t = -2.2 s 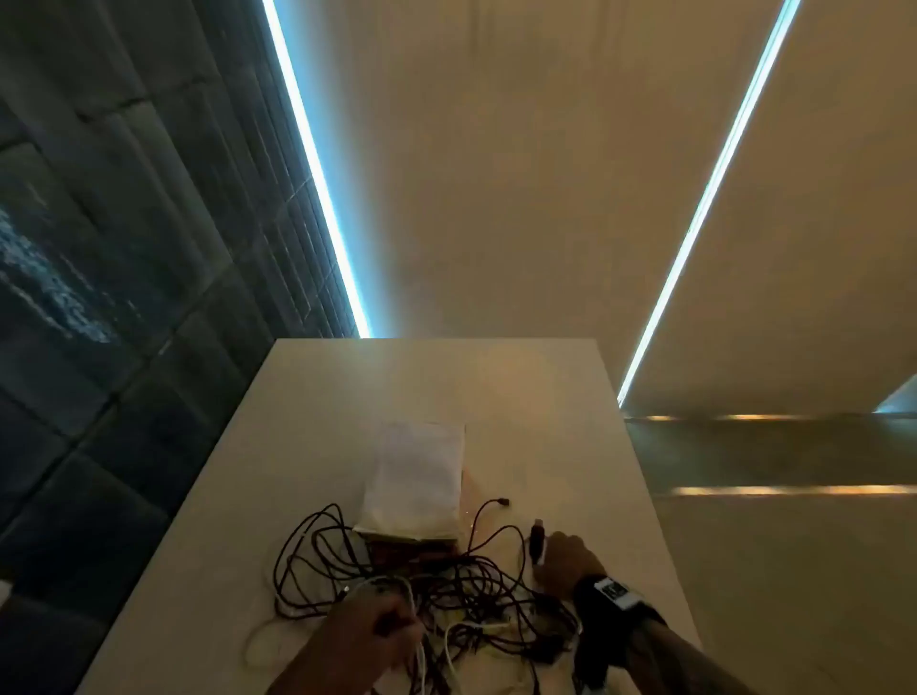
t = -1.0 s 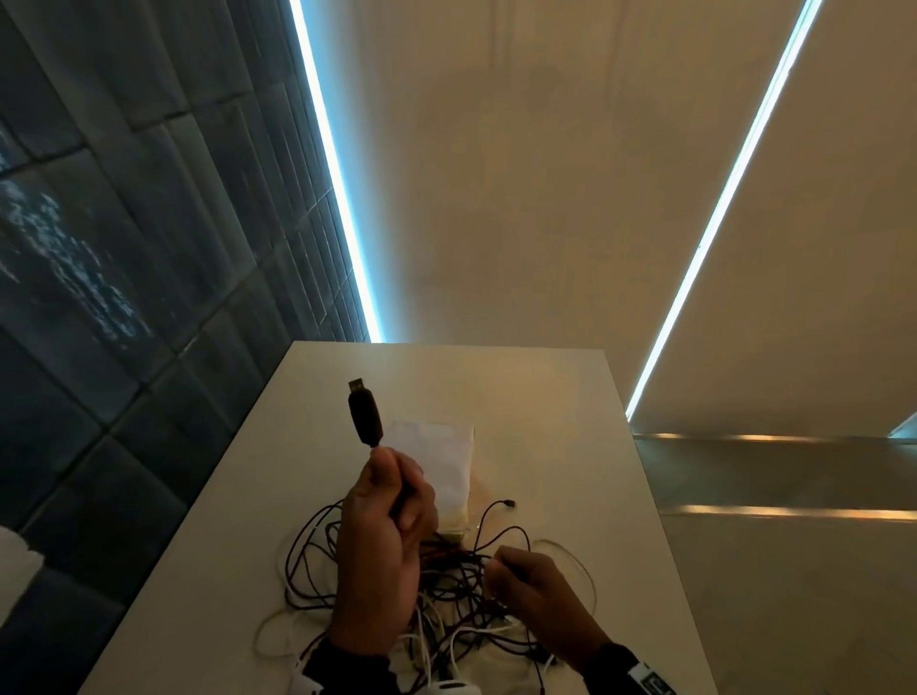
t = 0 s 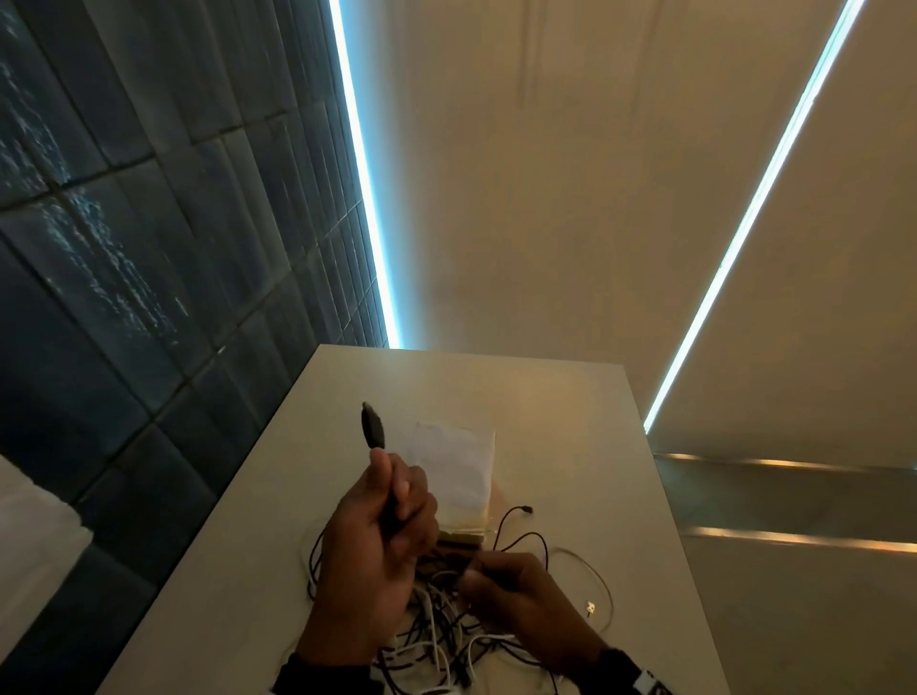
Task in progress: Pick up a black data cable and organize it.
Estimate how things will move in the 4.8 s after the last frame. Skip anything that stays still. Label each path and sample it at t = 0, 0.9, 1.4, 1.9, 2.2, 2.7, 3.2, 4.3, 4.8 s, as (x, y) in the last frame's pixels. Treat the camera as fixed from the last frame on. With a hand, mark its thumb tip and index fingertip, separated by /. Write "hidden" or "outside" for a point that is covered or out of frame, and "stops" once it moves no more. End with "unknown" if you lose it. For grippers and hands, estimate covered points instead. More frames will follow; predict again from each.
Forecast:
black data cable: (385, 487) (395, 486) (382, 491) (370, 509) (381, 493) (393, 475) (390, 497) (399, 490) hidden
left hand: (380, 453)/(403, 499) (385, 468)/(411, 505) (376, 453)/(397, 500) (358, 471)/(373, 505) (368, 471)/(386, 508) (363, 456)/(373, 497) (353, 470)/(366, 501) (379, 471)/(389, 510) unknown
right hand: (461, 572)/(462, 599) (449, 508)/(456, 524) (463, 567)/(466, 599) (469, 529)/(474, 549) (418, 522)/(430, 525) (466, 574)/(462, 600) (464, 493)/(470, 509) (503, 582)/(524, 623) unknown

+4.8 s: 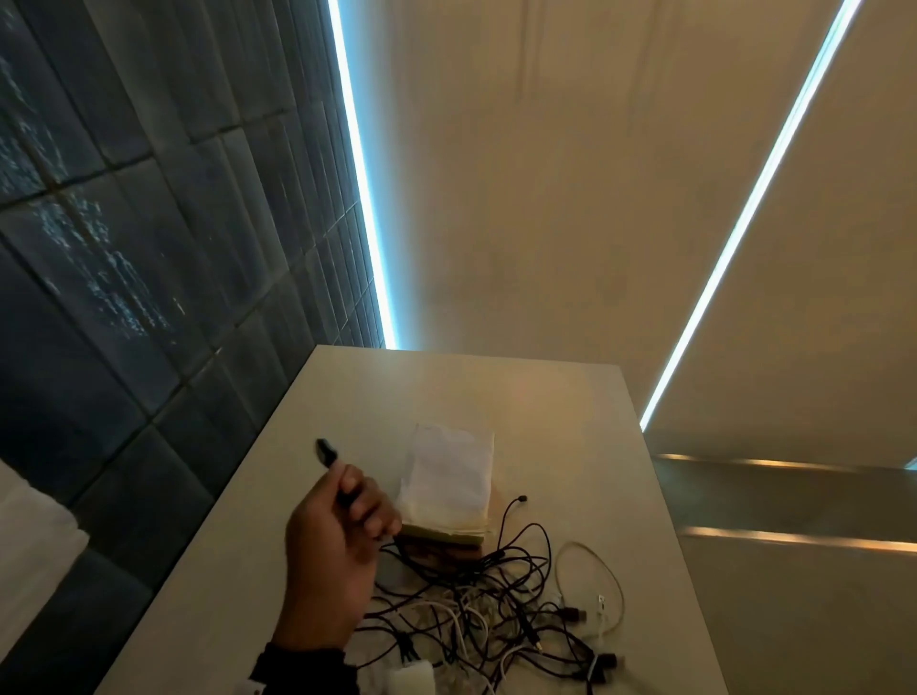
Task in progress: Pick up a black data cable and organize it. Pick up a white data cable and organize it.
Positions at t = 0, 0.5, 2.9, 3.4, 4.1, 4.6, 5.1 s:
black data cable: hidden hidden (428, 481) (463, 494) (445, 465) (438, 461) (372, 463)
white data cable: (600, 616) (600, 616) (600, 616) (597, 576) (516, 523) (486, 487) (405, 475)

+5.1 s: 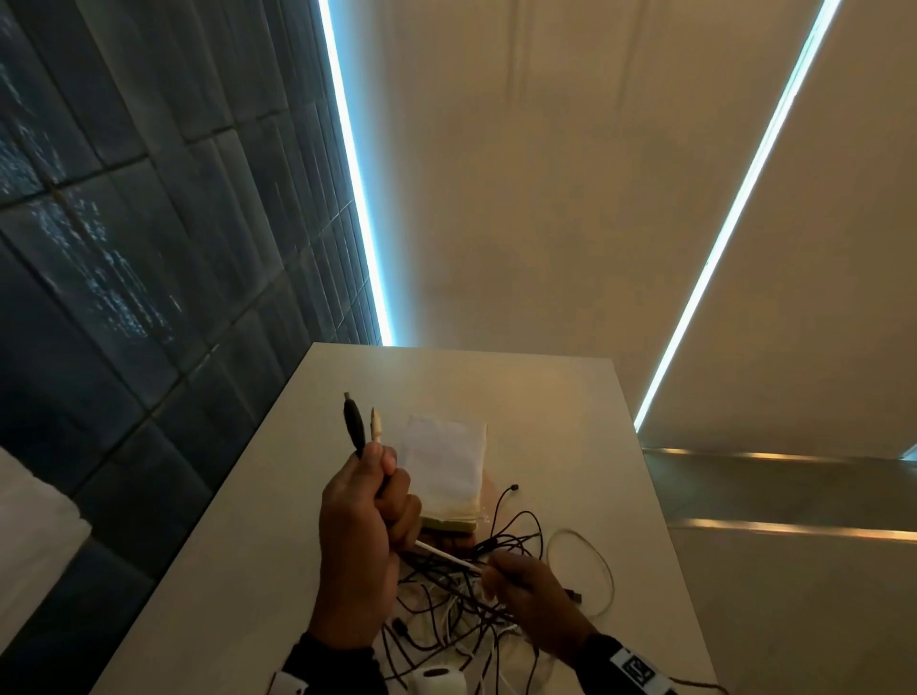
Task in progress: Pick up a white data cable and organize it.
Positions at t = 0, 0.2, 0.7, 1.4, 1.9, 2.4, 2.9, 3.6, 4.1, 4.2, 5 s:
black data cable: (360, 444) (359, 449) (385, 440) (366, 440) (378, 466) (375, 458) (354, 454) (359, 443) (339, 448) (332, 446) (345, 450)
white data cable: (378, 438) (378, 445) (417, 488) (384, 436) (400, 490) (412, 480) (399, 474) (405, 482) (401, 477) (395, 475) (381, 477)
left hand: (374, 447)/(395, 475) (374, 451)/(394, 478) (398, 444)/(424, 468) (376, 446)/(391, 479) (392, 462)/(425, 492) (384, 457)/(396, 484) (366, 453)/(387, 484) (372, 446)/(395, 469) (353, 448)/(368, 472) (342, 445)/(359, 471) (363, 449)/(395, 468)
right hand: (486, 572)/(489, 596) (492, 545)/(494, 572) (451, 522)/(458, 552) (469, 566)/(475, 589) (453, 493)/(457, 510) (440, 554)/(434, 569) (468, 575)/(464, 599) (423, 530)/(417, 537) (447, 560)/(445, 582) (450, 562)/(448, 584) (404, 508)/(399, 514)

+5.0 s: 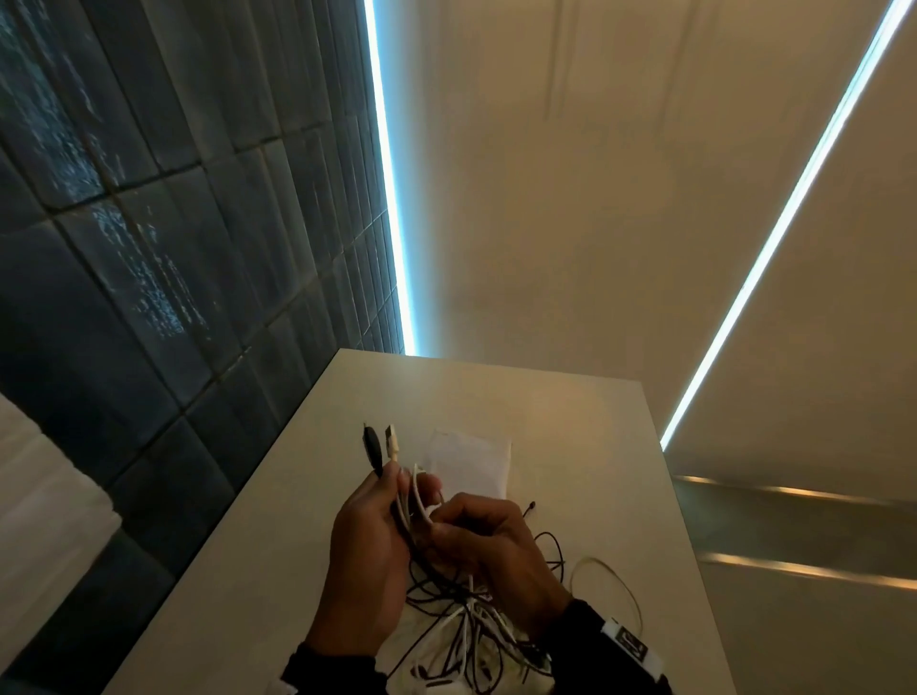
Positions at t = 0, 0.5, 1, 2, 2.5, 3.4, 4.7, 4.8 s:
black data cable: (377, 464) (375, 452) (363, 457) (369, 464) (354, 470) (368, 469) (398, 468) (403, 466)
white data cable: (411, 494) (426, 486) (415, 489) (422, 492) (409, 500) (420, 497) (437, 510) (443, 504)
left hand: (394, 463)/(427, 486) (389, 456)/(401, 484) (376, 460)/(394, 488) (381, 464)/(399, 493) (368, 469)/(386, 498) (382, 469)/(397, 499) (410, 468)/(422, 499) (414, 470)/(425, 503)
right hand: (433, 528)/(427, 533) (464, 569)/(464, 596) (474, 583)/(478, 610) (463, 574)/(464, 602) (476, 557)/(473, 574) (456, 571)/(451, 590) (454, 562)/(454, 565) (459, 556)/(455, 567)

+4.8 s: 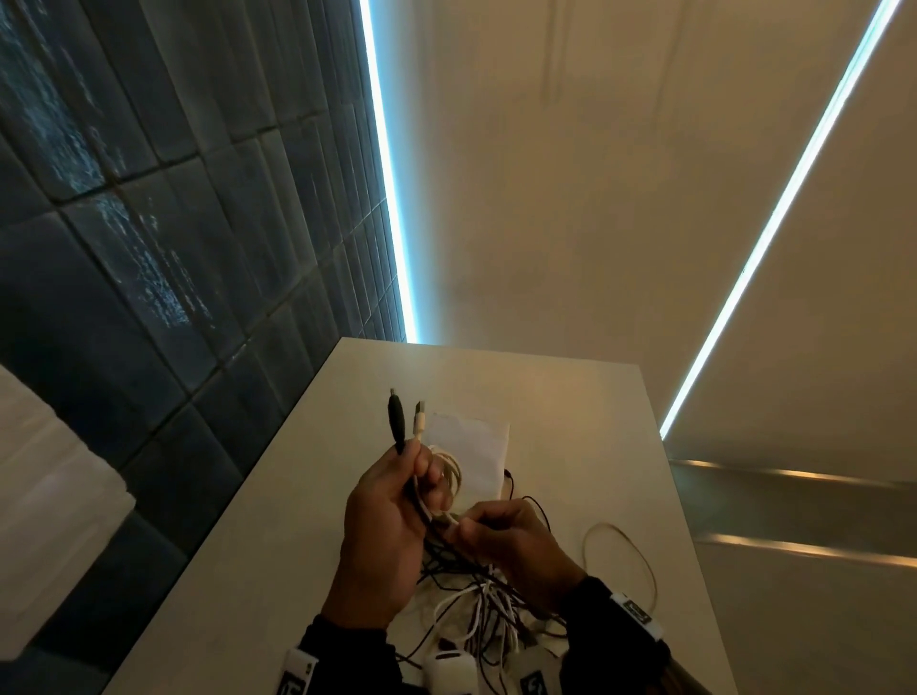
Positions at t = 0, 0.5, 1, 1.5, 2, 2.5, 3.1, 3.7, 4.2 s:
black data cable: (400, 440) (374, 440) (372, 463) (374, 444) (361, 449) (355, 458) (368, 435) (337, 432) (349, 452)
white data cable: (440, 477) (421, 475) (409, 502) (426, 475) (418, 475) (407, 497) (422, 464) (400, 458) (401, 482)
left hand: (411, 444)/(421, 474) (388, 442)/(400, 472) (388, 463)/(400, 486) (388, 446)/(399, 470) (376, 449)/(388, 473) (373, 459)/(386, 482) (380, 433)/(393, 453) (352, 428)/(370, 455) (369, 451)/(385, 477)
right hand: (456, 527)/(452, 537) (463, 548)/(465, 577) (464, 477)/(464, 489) (451, 522)/(443, 539) (468, 539)/(454, 563) (486, 482)/(485, 502) (447, 518)/(450, 538) (465, 550)/(461, 579) (451, 480)/(445, 496)

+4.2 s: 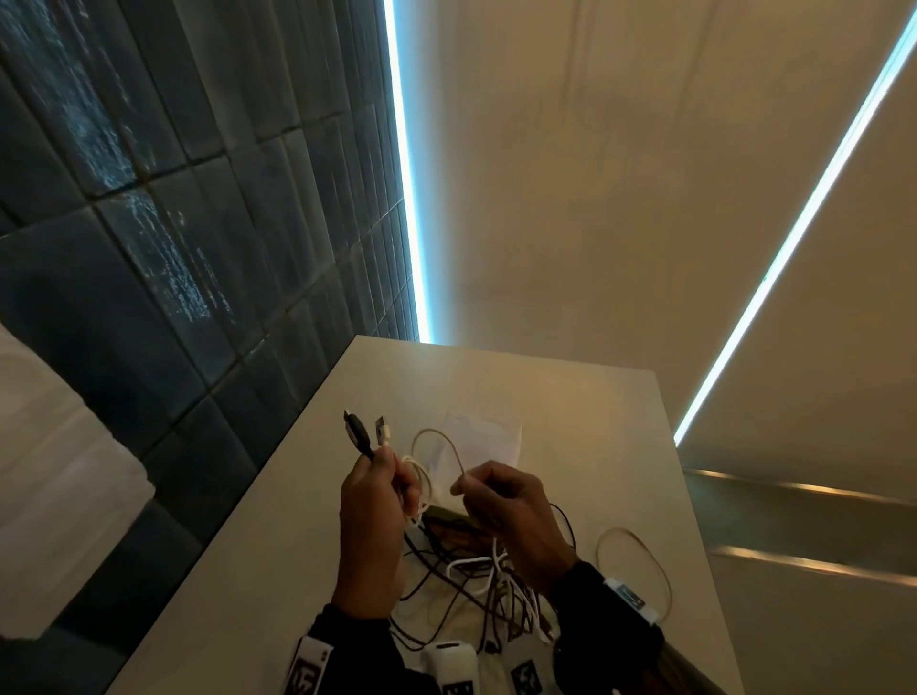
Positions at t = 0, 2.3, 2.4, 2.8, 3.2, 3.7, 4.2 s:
black data cable: (365, 450) (390, 419) (417, 423) (438, 436) (337, 428) (432, 426) (391, 423)
white data cable: (415, 481) (441, 448) (468, 452) (475, 485) (381, 455) (482, 465) (436, 468)
left hand: (384, 449)/(399, 476) (404, 418)/(410, 445) (430, 422)/(438, 452) (454, 438)/(488, 476) (350, 424)/(370, 449) (447, 426)/(457, 459) (407, 423)/(438, 445)
right hand: (465, 481)/(458, 496) (727, 603)/(702, 573) (642, 559)/(622, 552) (558, 537)/(552, 550) (822, 625)/(816, 634) (530, 550)/(515, 527) (682, 516)/(670, 522)

